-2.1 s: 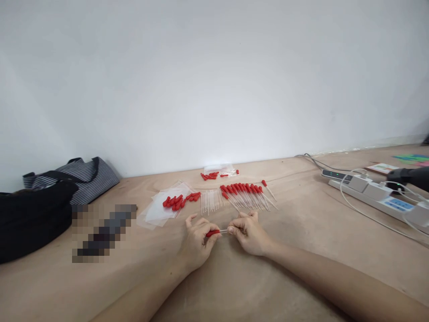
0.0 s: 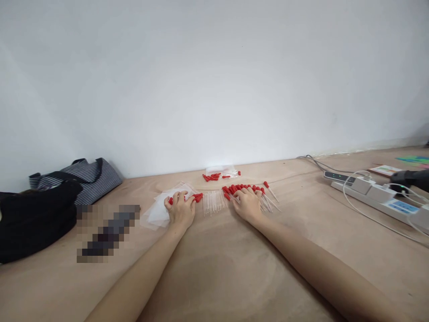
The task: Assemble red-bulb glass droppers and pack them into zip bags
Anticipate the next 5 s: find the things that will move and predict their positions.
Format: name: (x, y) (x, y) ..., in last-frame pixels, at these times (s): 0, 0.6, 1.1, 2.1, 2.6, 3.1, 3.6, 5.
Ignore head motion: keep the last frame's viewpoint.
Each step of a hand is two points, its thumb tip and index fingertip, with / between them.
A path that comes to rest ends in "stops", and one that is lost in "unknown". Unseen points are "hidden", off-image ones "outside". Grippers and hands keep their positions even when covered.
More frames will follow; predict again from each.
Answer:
red rubber bulb: hidden hidden (206, 212) (215, 222) (216, 221) (216, 226) (216, 231) (218, 220)
glass dropper tube: hidden hidden (234, 217) (232, 221) (231, 221) (231, 227) (232, 229) (235, 223)
left hand: (194, 201)/(195, 200) (199, 199)/(199, 200) (201, 214)/(203, 213) (216, 225)/(217, 224) (215, 222)/(220, 221) (217, 227)/(220, 228) (220, 230)/(222, 233) (219, 229)/(218, 218)
right hand: (234, 198)/(235, 199) (225, 201)/(228, 203) (241, 220)/(245, 225) (239, 221)/(238, 225) (238, 222)/(231, 222) (236, 228)/(228, 228) (237, 228)/(232, 231) (243, 222)/(239, 224)

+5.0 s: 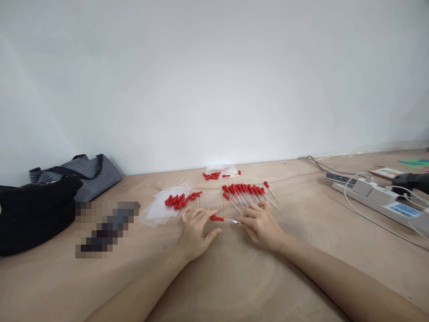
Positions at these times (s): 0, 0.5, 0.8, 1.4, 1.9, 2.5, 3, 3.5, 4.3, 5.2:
red rubber bulb: (217, 218) (248, 190) hidden hidden hidden hidden hidden hidden hidden hidden
glass dropper tube: (234, 222) (256, 199) hidden hidden hidden hidden hidden hidden hidden hidden
red rubber bulb: hidden hidden hidden hidden (190, 195) (212, 232) (214, 226) (212, 224) (215, 230) (217, 238)
glass dropper tube: hidden hidden hidden hidden hidden (235, 220) (235, 226) (233, 223) (230, 231) (230, 236)
left hand: (217, 228)/(216, 217) (198, 215)/(198, 213) (199, 214)/(198, 213) (193, 194)/(192, 197) (194, 196)/(193, 196) (209, 235)/(212, 229) (215, 227)/(218, 228) (212, 227)/(215, 226) (218, 229)/(220, 232) (224, 238)/(224, 241)
right hand: (242, 221)/(238, 223) (257, 198)/(256, 202) (253, 199)/(255, 201) (222, 199)/(226, 202) (224, 201)/(225, 200) (250, 220)/(251, 223) (239, 227)/(238, 224) (239, 222)/(237, 226) (234, 232)/(227, 233) (232, 234)/(232, 241)

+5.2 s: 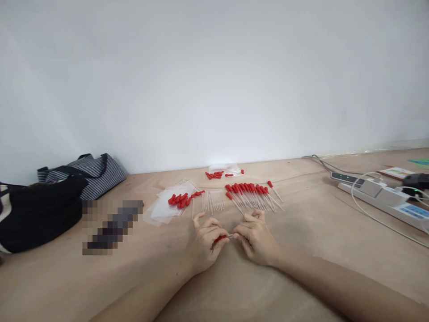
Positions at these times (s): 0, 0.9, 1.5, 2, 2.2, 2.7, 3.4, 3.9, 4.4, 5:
red rubber bulb: (221, 238) (221, 234) (222, 232) (252, 181) (258, 187) hidden hidden hidden hidden hidden
glass dropper tube: (234, 236) (235, 233) (233, 231) (262, 191) (266, 196) hidden hidden hidden hidden hidden
red rubber bulb: hidden hidden hidden hidden hidden hidden hidden hidden (212, 232) (220, 227)
glass dropper tube: hidden hidden hidden hidden hidden hidden (199, 205) (221, 227) (246, 230) (239, 227)
left hand: (227, 238)/(228, 241) (226, 236)/(228, 234) (223, 231)/(231, 230) (200, 213)/(198, 203) (194, 211)/(191, 208) (197, 211)/(193, 217) (190, 200)/(188, 200) (188, 197)/(188, 199) (212, 233)/(214, 231) (222, 228)/(223, 229)
right hand: (236, 234)/(236, 241) (237, 230)/(240, 242) (236, 230)/(235, 235) (264, 195)/(263, 199) (264, 194)/(265, 199) (257, 199)/(256, 201) (196, 213)/(202, 214) (233, 226)/(235, 230) (248, 237)/(252, 231) (242, 224)/(244, 229)

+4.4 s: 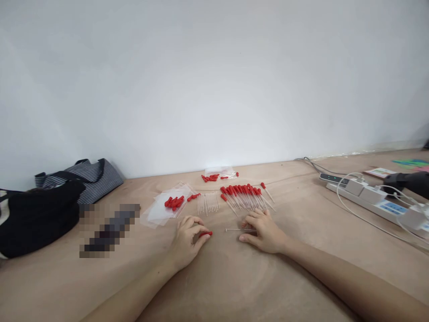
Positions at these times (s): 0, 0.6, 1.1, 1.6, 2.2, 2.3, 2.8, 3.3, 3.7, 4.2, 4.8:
red rubber bulb: (206, 233) (214, 228) (216, 228) (216, 234) (217, 239) (217, 239) (210, 230) (223, 197) hidden hidden hidden
glass dropper tube: (239, 230) (232, 228) (230, 229) (230, 234) (229, 237) (228, 237) (228, 230) (230, 207) hidden hidden hidden
red rubber bulb: hidden hidden hidden hidden hidden hidden hidden hidden hidden (188, 193) (204, 223)
left hand: (206, 234)/(209, 232) (216, 229)/(218, 230) (216, 230)/(220, 232) (220, 235)/(221, 237) (221, 239)/(223, 243) (222, 238)/(223, 242) (214, 231)/(216, 230) (184, 209)/(182, 204) (189, 200)/(189, 199) (187, 196)/(187, 196) (201, 223)/(203, 223)
right hand: (241, 237)/(245, 231) (235, 224)/(237, 229) (232, 228)/(234, 233) (231, 233)/(234, 239) (228, 236)/(232, 243) (228, 236)/(231, 242) (234, 229)/(234, 232) (230, 209)/(233, 215) (223, 206)/(226, 207) (220, 202)/(223, 203) (223, 200)/(225, 204)

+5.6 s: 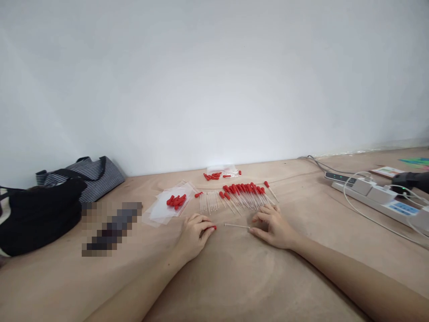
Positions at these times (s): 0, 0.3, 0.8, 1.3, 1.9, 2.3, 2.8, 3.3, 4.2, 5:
red rubber bulb: (213, 228) (218, 222) (218, 221) (217, 226) (219, 231) (219, 230) (228, 196) hidden hidden hidden
glass dropper tube: (238, 226) (235, 222) (233, 220) (232, 226) (231, 230) (231, 228) (237, 208) hidden hidden hidden
red rubber bulb: (198, 195) (198, 195) (198, 195) (198, 195) (198, 195) (198, 195) (198, 195) (198, 195) (200, 193) (216, 229)
left hand: (213, 227)/(217, 229) (217, 223)/(221, 225) (217, 223)/(221, 223) (219, 226)/(221, 228) (223, 231)/(223, 234) (223, 229)/(224, 232) (207, 213)/(206, 205) (192, 201)/(194, 199) (198, 199)/(198, 195) (215, 232)/(220, 223)
right hand: (251, 231)/(253, 226) (238, 224)/(238, 225) (239, 220)/(237, 224) (237, 226)/(230, 229) (233, 228)/(232, 234) (232, 226)/(232, 232) (238, 213)/(239, 218) (232, 201)/(234, 205) (228, 201)/(226, 204) (248, 226)/(249, 220)

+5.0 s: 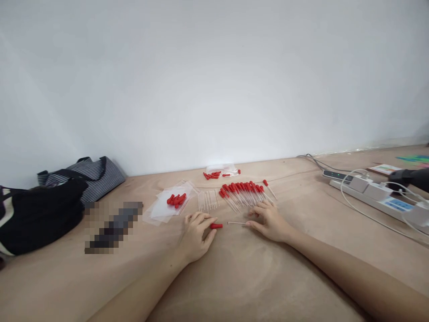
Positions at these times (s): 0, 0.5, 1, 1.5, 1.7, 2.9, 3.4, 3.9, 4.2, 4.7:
red rubber bulb: (216, 226) (217, 222) (217, 223) (217, 229) (217, 230) (212, 211) (225, 190) hidden hidden hidden
glass dropper tube: (241, 224) (238, 219) (232, 224) (231, 228) (232, 230) (229, 219) (233, 199) hidden hidden hidden
glass dropper tube: hidden hidden hidden hidden hidden hidden hidden hidden (215, 199) (227, 210)
left hand: (214, 230)/(219, 222) (217, 223)/(221, 224) (217, 224)/(221, 225) (219, 227)/(221, 231) (221, 229)/(222, 233) (210, 216)/(208, 206) (185, 206)/(184, 203) (181, 200)/(180, 199) (180, 198)/(180, 199) (207, 216)/(209, 216)
right hand: (247, 223)/(248, 218) (239, 219)/(238, 221) (234, 225)/(232, 228) (236, 227)/(233, 232) (234, 228)/(232, 232) (237, 220)/(234, 223) (235, 201)/(235, 205) (220, 197)/(223, 201) (221, 196)/(222, 199) (237, 210)/(238, 211)

